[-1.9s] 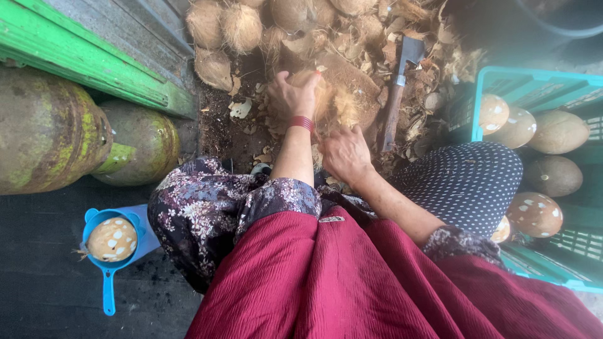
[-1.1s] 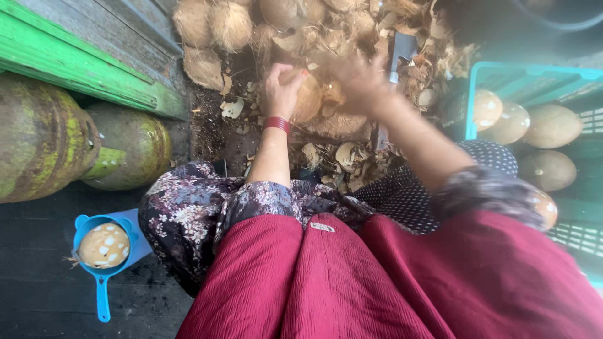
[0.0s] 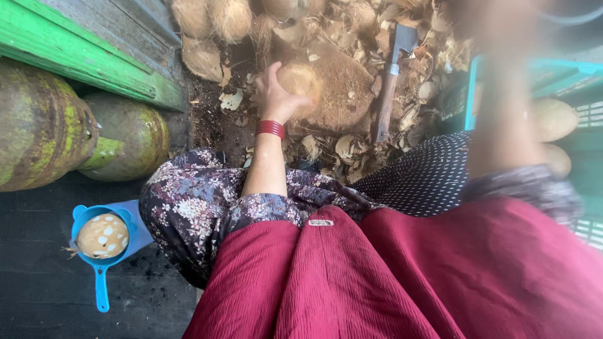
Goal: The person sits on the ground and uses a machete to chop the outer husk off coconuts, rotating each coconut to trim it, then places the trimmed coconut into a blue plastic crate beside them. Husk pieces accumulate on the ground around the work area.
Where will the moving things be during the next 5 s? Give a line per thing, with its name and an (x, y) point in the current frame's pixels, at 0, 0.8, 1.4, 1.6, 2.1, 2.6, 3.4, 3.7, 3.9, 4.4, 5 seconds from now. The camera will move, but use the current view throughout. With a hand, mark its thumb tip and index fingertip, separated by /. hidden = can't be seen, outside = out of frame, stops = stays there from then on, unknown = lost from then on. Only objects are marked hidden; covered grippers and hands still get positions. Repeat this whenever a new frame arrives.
brown coconut with pale patches: (297, 89) (300, 85) (302, 85) (307, 89) (306, 90) (306, 87) (303, 87) (304, 90) (307, 86) (303, 87) (311, 85)
machete with wooden handle: (391, 79) (396, 77) (326, 107) (353, 104) (360, 102) (349, 107) (333, 102) (333, 112) (321, 111) (330, 110) (344, 99)
left hand: (310, 103)/(280, 64) (315, 111)/(286, 65) (315, 112)/(294, 62) (315, 117)/(299, 65) (313, 119)/(294, 63) (315, 118)/(298, 63) (314, 116)/(299, 64) (314, 116)/(296, 64) (314, 115)/(296, 66) (321, 109)/(294, 65) (314, 117)/(301, 62)
right hand: (425, 41)/(431, 21) (369, 106)/(372, 106) (332, 144)/(332, 136) (334, 133)/(340, 134) (335, 133)/(342, 137) (333, 134)/(335, 133) (335, 139)/(339, 136) (335, 143)/(332, 134) (335, 142)/(329, 124) (333, 140)/(332, 130) (339, 133)/(343, 130)

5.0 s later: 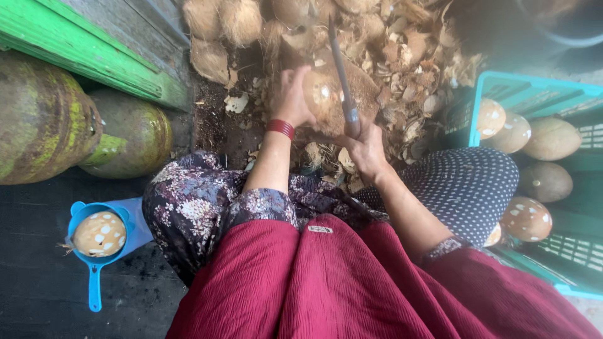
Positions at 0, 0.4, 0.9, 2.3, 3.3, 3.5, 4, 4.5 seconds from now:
machete with wooden handle: (350, 108) (345, 124) (351, 126) (348, 131) (350, 110) (339, 123) (345, 122) (338, 123)
right hand: (343, 142)/(346, 139) (339, 151)/(339, 147) (337, 146)/(340, 141) (334, 152)/(338, 149) (340, 136)/(341, 134) (332, 146)/(334, 142) (341, 143)/(340, 141) (333, 151)/(336, 146)

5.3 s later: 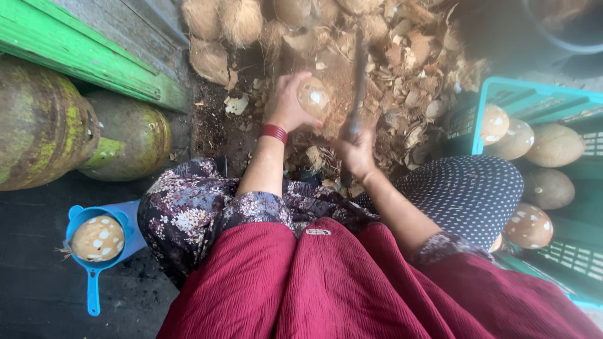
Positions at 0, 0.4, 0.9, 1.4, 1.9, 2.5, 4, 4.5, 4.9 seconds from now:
machete with wooden handle: (353, 119) (347, 126) (349, 120) (345, 117) (349, 114) (349, 137) (344, 120) (346, 120) (343, 126)
left hand: (319, 128)/(308, 75) (322, 119)/(305, 72) (323, 115)/(307, 72) (318, 115)/(305, 70) stops

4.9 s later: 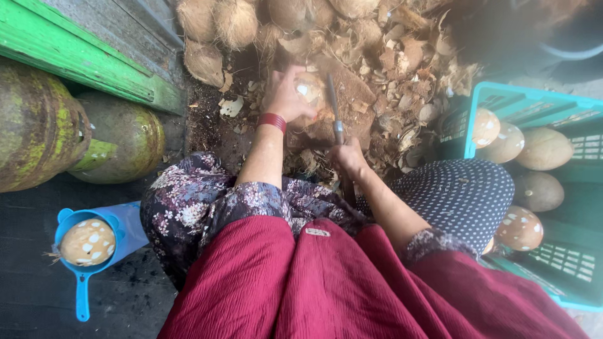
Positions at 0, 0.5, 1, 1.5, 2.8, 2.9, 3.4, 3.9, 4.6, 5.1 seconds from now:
machete with wooden handle: (338, 129) (335, 126) (340, 130) (344, 132) (351, 109) (358, 118) (353, 114) (348, 114) (336, 130) (346, 122)
right hand: (328, 152)/(332, 149) (326, 151)/(330, 148) (328, 152)/(331, 150) (331, 152)/(333, 150) (337, 142)/(342, 140) (334, 145)/(338, 142) (339, 145)/(347, 142) (335, 146)/(342, 144) (328, 149)/(331, 146) (331, 146)/(336, 144)

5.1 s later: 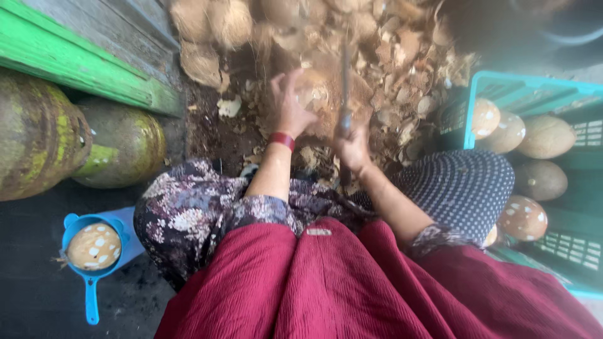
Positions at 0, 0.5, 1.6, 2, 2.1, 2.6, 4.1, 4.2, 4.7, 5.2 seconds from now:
brown coconut with pale patches: (309, 92) (309, 90) (309, 92) (307, 90) (305, 91) (302, 92) (298, 95) (301, 95) (293, 93) (298, 95)
machete with wooden handle: (345, 117) (344, 124) (349, 122) (346, 112) (339, 121) (338, 122) (349, 119) (346, 108) (349, 121) (342, 130)
left hand: (319, 115)/(302, 69) (318, 117)/(296, 65) (313, 124)/(308, 64) (320, 114)/(303, 65) (319, 115)/(303, 66) (314, 119)/(297, 70) (312, 118)/(287, 74) (315, 119)/(291, 76) (312, 113)/(278, 78) (319, 115)/(285, 73)
right hand: (331, 141)/(335, 139) (336, 150)/(338, 146) (339, 143)/(341, 139) (330, 137)/(334, 136) (328, 142)/(328, 138) (325, 141)/(329, 135) (338, 142)/(341, 138) (338, 141)/(342, 135) (339, 145)/(342, 144) (334, 153)/(333, 151)

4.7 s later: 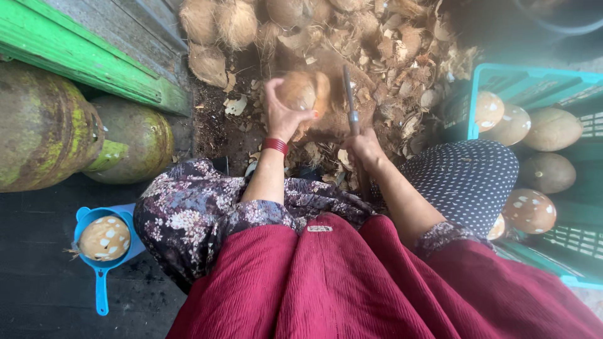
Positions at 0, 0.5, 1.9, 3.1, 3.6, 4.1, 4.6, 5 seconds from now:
brown coconut with pale patches: (298, 93) (302, 95) (315, 100) (312, 99) (309, 99) (313, 98) (313, 97) (305, 97)
machete with wooden handle: (353, 120) (346, 129) (348, 119) (345, 127) (343, 124) (342, 120) (364, 92) (338, 117)
left hand: (317, 112)/(284, 79) (323, 114)/(290, 74) (326, 124)/(308, 86) (324, 123)/(305, 83) (319, 122)/(302, 83) (319, 123)/(312, 82) (323, 120)/(311, 80) (320, 115)/(299, 82)
right hand: (343, 144)/(347, 143) (338, 152)/(338, 150) (339, 142)/(339, 134) (336, 145)/(336, 144) (337, 146)/(338, 141) (339, 133)/(340, 130) (347, 118)/(349, 121) (335, 143)/(335, 138)

